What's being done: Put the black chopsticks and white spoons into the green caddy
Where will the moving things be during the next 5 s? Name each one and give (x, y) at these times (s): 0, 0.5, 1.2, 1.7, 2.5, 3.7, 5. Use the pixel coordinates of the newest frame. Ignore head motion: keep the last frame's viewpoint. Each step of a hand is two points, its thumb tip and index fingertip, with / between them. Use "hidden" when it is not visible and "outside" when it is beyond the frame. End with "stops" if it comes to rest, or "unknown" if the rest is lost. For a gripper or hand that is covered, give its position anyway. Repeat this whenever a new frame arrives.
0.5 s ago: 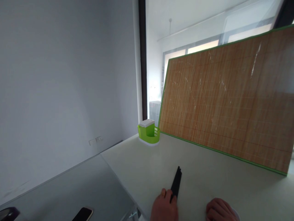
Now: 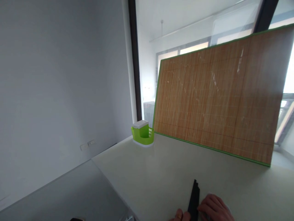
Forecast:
green plastic caddy: (143, 134) (143, 134) (144, 134) (170, 146) (216, 164) (217, 166) (217, 166)
bundle of black chopsticks: (182, 193) (196, 202) (196, 202) (196, 202) (196, 202) hidden hidden
pair of black chopsticks: hidden hidden hidden hidden hidden (188, 198) (178, 182)

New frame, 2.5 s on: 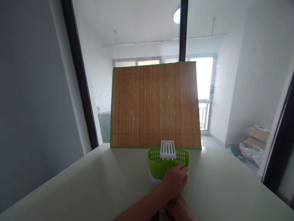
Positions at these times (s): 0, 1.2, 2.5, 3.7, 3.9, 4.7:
pair of black chopsticks: hidden (148, 214) (138, 201) (157, 187) (159, 189) (146, 163)
left hand: (186, 176)/(188, 172) outside (127, 213)/(131, 209) (161, 193)/(160, 191) (161, 197)/(161, 195) (148, 165)/(149, 162)
right hand: (167, 214)/(160, 208) (163, 217)/(159, 212) (162, 220)/(161, 220) (159, 220)/(161, 212) (159, 214)/(162, 215) (162, 214)/(158, 202)

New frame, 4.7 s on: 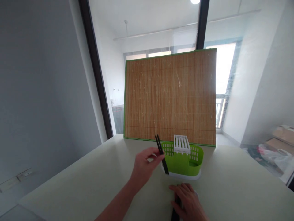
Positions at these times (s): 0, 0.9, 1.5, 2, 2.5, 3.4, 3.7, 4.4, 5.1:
pair of black chopsticks: (162, 155) (171, 142) stops
pair of black chopsticks: hidden hidden hidden hidden (160, 192) (169, 182) (170, 186) (154, 132) (170, 142)
left hand: (163, 156)/(164, 154) (172, 142)/(172, 138) (166, 170)/(167, 166) unknown
right hand: (174, 203)/(170, 191) (176, 197)/(172, 195) (176, 197)/(172, 195) (174, 204)/(172, 202) (173, 205)/(173, 206) (169, 206)/(173, 206) (170, 205)/(173, 206) (174, 203)/(170, 197) (174, 199)/(173, 199)

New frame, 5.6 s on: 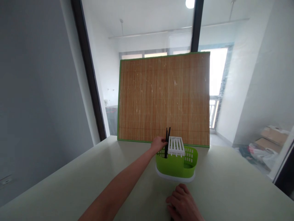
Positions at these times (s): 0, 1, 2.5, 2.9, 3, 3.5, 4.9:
pair of black chopsticks: hidden hidden (170, 212) (159, 205) (155, 200) (161, 184) (154, 138)
right hand: (169, 205)/(168, 205) (170, 205)/(169, 205) (171, 205)/(169, 207) (172, 204)/(169, 207) (172, 205)/(169, 207) (163, 218)/(164, 205) (169, 208)/(166, 207)

